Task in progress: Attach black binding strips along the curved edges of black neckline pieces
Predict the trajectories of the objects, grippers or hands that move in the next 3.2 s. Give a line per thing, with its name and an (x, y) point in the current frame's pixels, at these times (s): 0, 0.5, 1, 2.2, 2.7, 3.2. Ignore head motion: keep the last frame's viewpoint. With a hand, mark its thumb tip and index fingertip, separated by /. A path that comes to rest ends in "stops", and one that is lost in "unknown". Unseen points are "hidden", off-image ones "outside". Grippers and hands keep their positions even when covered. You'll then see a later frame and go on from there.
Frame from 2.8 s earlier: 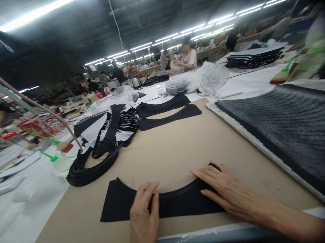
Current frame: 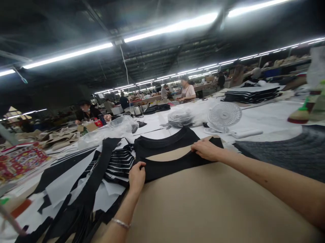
black neckline piece with bound edge: (170, 166) (174, 166) (178, 161) stops
left hand: (145, 165)/(145, 165) (157, 175)/(157, 171) outside unknown
right hand: (198, 151)/(194, 153) (216, 164)/(208, 161) unknown

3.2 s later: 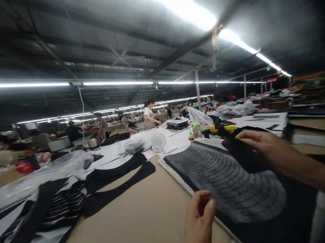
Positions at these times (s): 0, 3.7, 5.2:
left hand: (213, 204)/(211, 197) outside outside

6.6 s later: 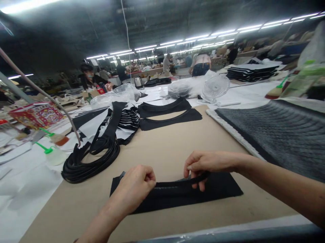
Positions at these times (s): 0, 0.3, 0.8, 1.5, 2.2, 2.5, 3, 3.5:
left hand: (151, 183)/(153, 187) (156, 182)/(155, 183) (157, 179)/(155, 179) (159, 180)/(157, 179) (165, 181)/(161, 182) (163, 187)/(160, 189) (159, 186)/(158, 189) (161, 186)/(160, 190)
right hand: (190, 175)/(188, 181) (193, 173)/(187, 179) (192, 173)/(185, 177) (179, 182)/(176, 181) (181, 180)/(184, 181) (183, 185)/(185, 189) (180, 184)/(182, 191) (182, 185)/(182, 191)

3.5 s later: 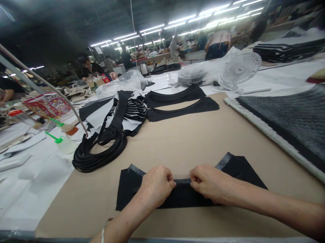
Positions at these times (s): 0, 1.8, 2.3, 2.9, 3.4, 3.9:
left hand: (173, 184)/(172, 187) (168, 181)/(171, 187) (170, 184)/(169, 181) (176, 198)/(190, 186) (180, 197)/(191, 189) (183, 197)/(193, 188)

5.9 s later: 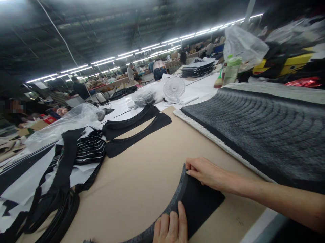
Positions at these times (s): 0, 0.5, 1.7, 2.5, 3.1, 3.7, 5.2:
black binding strip: (160, 225) (160, 225) (154, 235) (151, 234) (153, 232) stops
left hand: (172, 217)/(178, 202) (173, 219)/(178, 203) outside/(184, 222) outside outside outside outside
right hand: (189, 171)/(191, 174) (188, 171)/(191, 174) (200, 205)/(182, 203) outside outside outside outside

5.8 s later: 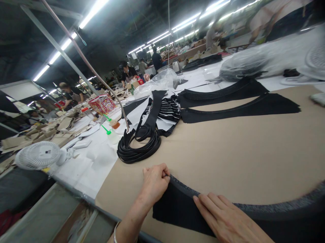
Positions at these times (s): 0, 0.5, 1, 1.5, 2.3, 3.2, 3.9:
left hand: (164, 178)/(169, 178) (164, 178)/(168, 174) (160, 188)/(171, 180) (159, 187)/(170, 180) (166, 178)/(171, 179) (165, 178)/(173, 183) (162, 180)/(176, 182)
right hand: (222, 216)/(197, 203) (221, 217)/(195, 203) (218, 215)/(195, 202) (216, 215)/(195, 203) (181, 184)/(177, 182) (183, 188)/(176, 190) (184, 195)/(175, 190)

